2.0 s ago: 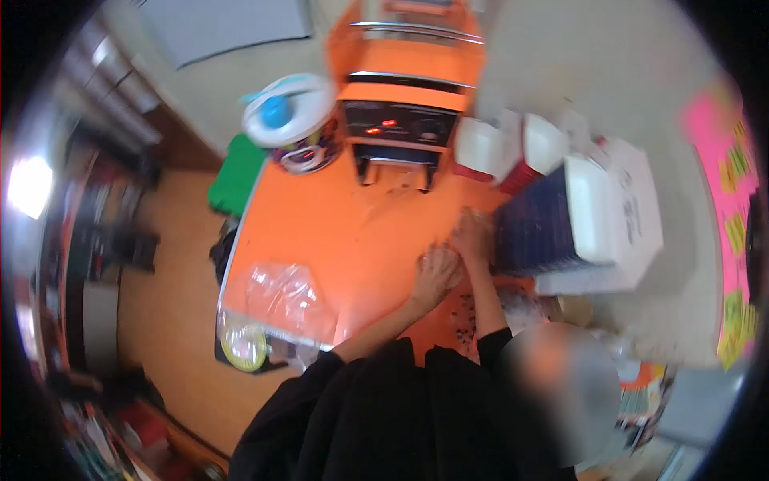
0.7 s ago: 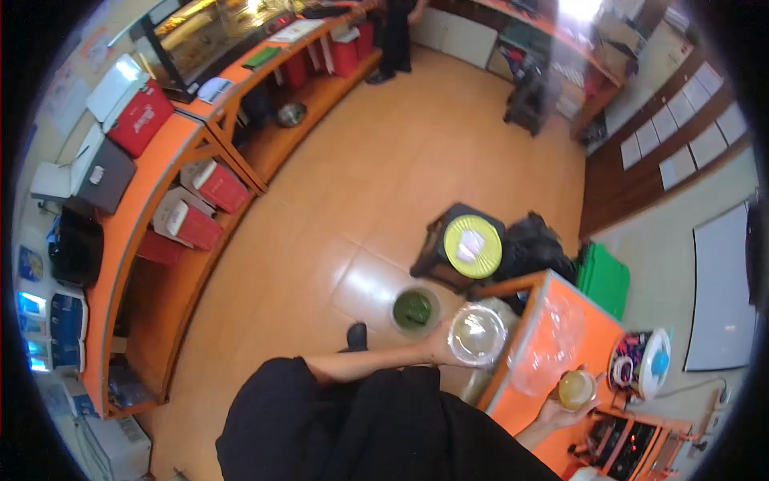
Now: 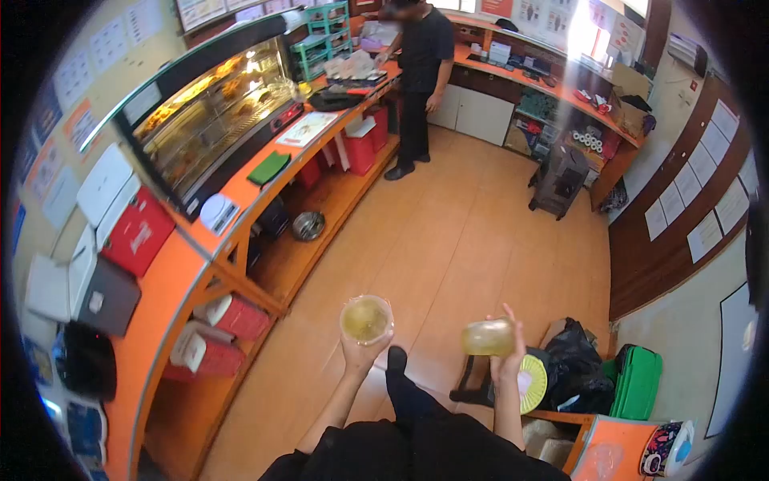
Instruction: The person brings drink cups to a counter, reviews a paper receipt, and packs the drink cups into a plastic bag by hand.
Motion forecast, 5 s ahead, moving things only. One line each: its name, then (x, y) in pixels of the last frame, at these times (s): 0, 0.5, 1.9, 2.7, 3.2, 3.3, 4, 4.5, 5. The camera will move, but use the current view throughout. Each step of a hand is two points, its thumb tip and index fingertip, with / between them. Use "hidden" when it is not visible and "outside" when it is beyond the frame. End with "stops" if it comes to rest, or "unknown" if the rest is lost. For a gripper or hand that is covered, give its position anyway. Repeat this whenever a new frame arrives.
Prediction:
sealed plastic cup of yellowish drink: (367, 321) (376, 162) (459, 60) (426, 50) (434, 39) stops
sealed plastic cup of amber drink: (489, 338) (451, 159) (483, 58) (447, 39) stops
long white strip of label paper: hidden hidden (477, 43) (477, 43) (470, 33) (473, 30) (466, 29) stops
left hand: (390, 332)/(365, 306) (397, 170)/(382, 157) (468, 60)/(456, 58) (433, 52)/(425, 48) (465, 31)/(461, 26) (470, 33)/(470, 31) (462, 27)/(462, 28) stops
right hand: (522, 322)/(505, 307) (469, 147)/(457, 149) (485, 58)/(486, 57) (461, 41)/(464, 40) (471, 33)/(468, 31) (472, 28)/(468, 26) (464, 26)/(464, 24) stops

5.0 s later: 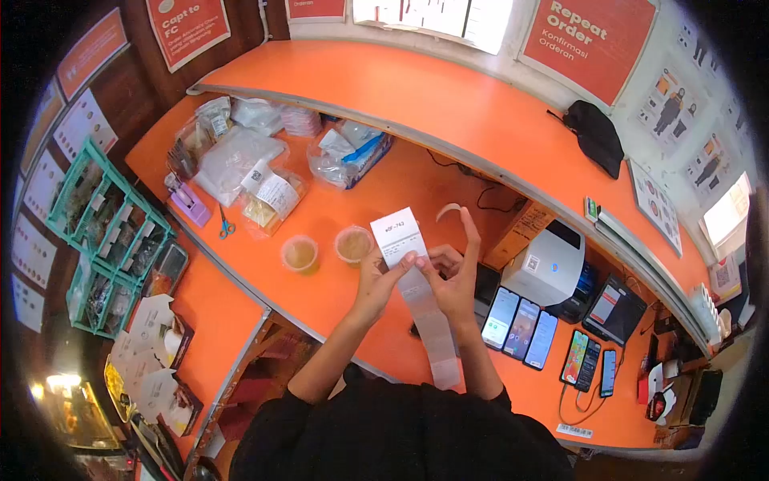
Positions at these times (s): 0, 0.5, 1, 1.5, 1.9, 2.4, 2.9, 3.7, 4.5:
sealed plastic cup of amber drink: (353, 245) (353, 245) (353, 245) (354, 245) (370, 255) (373, 253) (366, 226) (356, 230) (356, 230)
long white strip of label paper: (424, 307) (439, 313) (427, 226) (456, 183) stops
white printed sticker label: (449, 209) (436, 218) (436, 258) (417, 237) (402, 222) (412, 222) (412, 228) (413, 236) (417, 239)
white printed sticker label: (398, 236) (394, 256) (405, 284) (410, 276) (390, 262) (385, 263) hidden hidden hidden
left hand: (411, 254)/(412, 237) (405, 254)/(414, 254) (404, 178)/(405, 177) (365, 261)/(352, 227) (380, 246)/(379, 242) (385, 255)/(380, 235) (372, 235)/(357, 204) (347, 217)/(342, 214) (335, 227)/(332, 228)
right hand: (419, 262)/(454, 216) (419, 262)/(442, 228) (427, 277)/(435, 258) (416, 277)/(460, 244) (373, 270)/(410, 225) (399, 257)/(423, 230) (419, 258)/(440, 235) (408, 264)/(426, 241) (410, 269)/(429, 244)

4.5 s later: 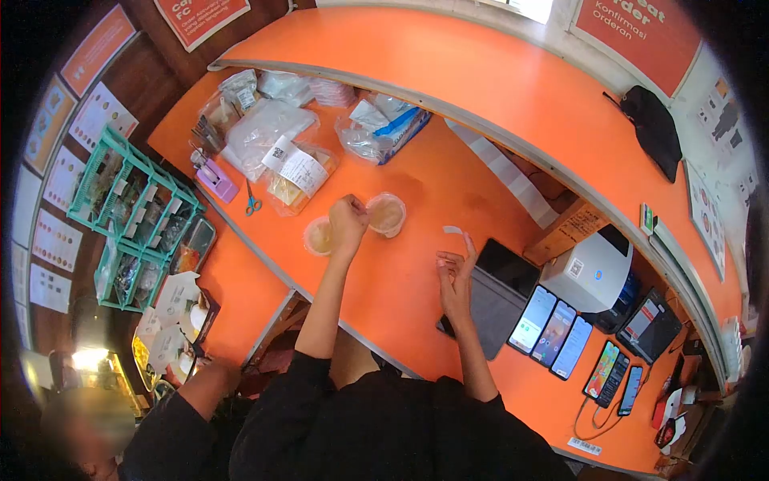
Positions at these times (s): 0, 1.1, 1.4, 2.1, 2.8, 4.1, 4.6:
white printed sticker label: (452, 230) (404, 156) (397, 160) (394, 163) (389, 161) (383, 169) (384, 166)
left hand: (363, 209)/(359, 211) (376, 200)/(382, 192) (376, 200)/(379, 193) (377, 198)/(380, 194) (373, 195)/(375, 189) (371, 198)/(374, 194) (374, 197)/(372, 185)
right hand: (441, 262)/(465, 236) (398, 199)/(405, 158) (397, 198)/(403, 159) (397, 199)/(395, 164) (389, 195)/(397, 160) (385, 191)/(386, 167) (386, 194)/(394, 165)

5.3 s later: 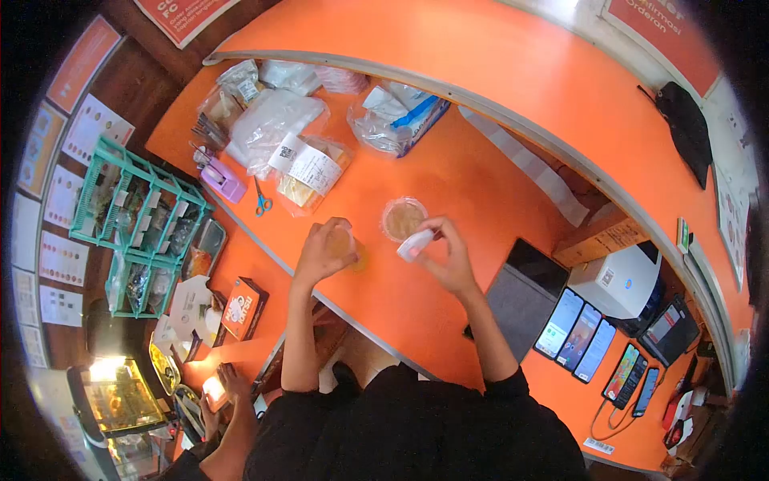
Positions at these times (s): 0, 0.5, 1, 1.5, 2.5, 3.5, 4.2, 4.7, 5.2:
sealed plastic cup of yellowish drink: (342, 247) (363, 285) (361, 295) (352, 276) (352, 247) stops
white printed sticker label: (415, 244) (380, 289) (377, 302) (373, 293) hidden hidden hidden hidden hidden
left hand: (355, 258)/(346, 223) (363, 272)/(352, 251) (358, 282)/(351, 263) (374, 280)/(352, 252) (307, 282)/(270, 267) (120, 275)/(116, 275) unknown
right hand: (413, 252)/(422, 230) (365, 306)/(380, 256) (374, 316)/(370, 280) (385, 295)/(386, 272) (385, 241)/(391, 197) (397, 209)/(413, 183) unknown

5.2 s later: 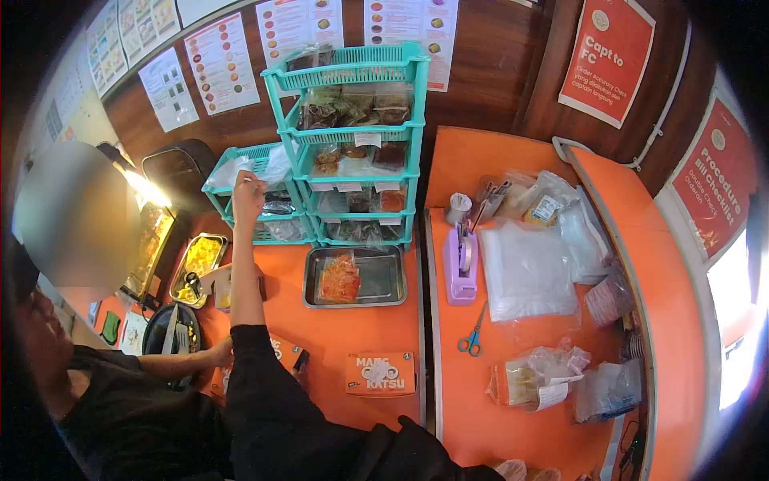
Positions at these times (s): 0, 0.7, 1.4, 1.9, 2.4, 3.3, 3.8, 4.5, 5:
clear plastic bag: hidden hidden (259, 166) (272, 155) (260, 194) (481, 348) outside outside outside
left hand: (263, 187)/(263, 183) (260, 173)/(256, 171) (264, 177)/(258, 170) (259, 162)/(253, 154) (275, 184)/(269, 175) (497, 352)/(507, 332) (462, 478)/(470, 472) outside outside
right hand: (583, 476)/(589, 475) (543, 391)/(545, 372) (269, 174)/(266, 167) (291, 166)/(290, 165) (257, 218)/(255, 196) (415, 440)/(420, 416) outside outside outside

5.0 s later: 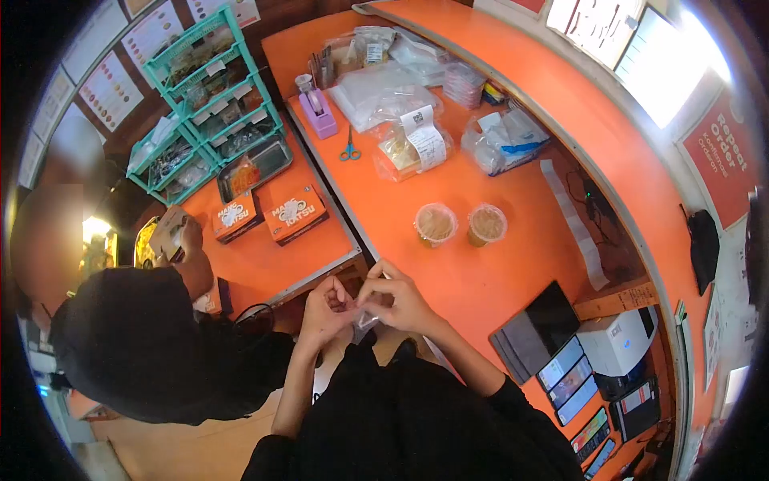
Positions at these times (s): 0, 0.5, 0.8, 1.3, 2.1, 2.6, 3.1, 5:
clear plastic bag: (364, 319) (362, 310) (364, 290) (350, 270) (365, 212) (358, 201) (354, 220) (358, 197)
left hand: (359, 306)/(342, 300) (352, 308)/(341, 303) (348, 289)/(341, 281) (337, 265)/(343, 243) (340, 229)/(333, 223) (343, 207)/(332, 200) (350, 219)/(353, 203) (331, 124)/(331, 124)
right hand: (370, 303)/(363, 297) (366, 292)/(368, 282) (355, 277)/(354, 266) (352, 250)/(362, 235) (405, 218)/(409, 209) (396, 196)/(409, 200) (371, 226)/(375, 220) (385, 176)/(399, 175)

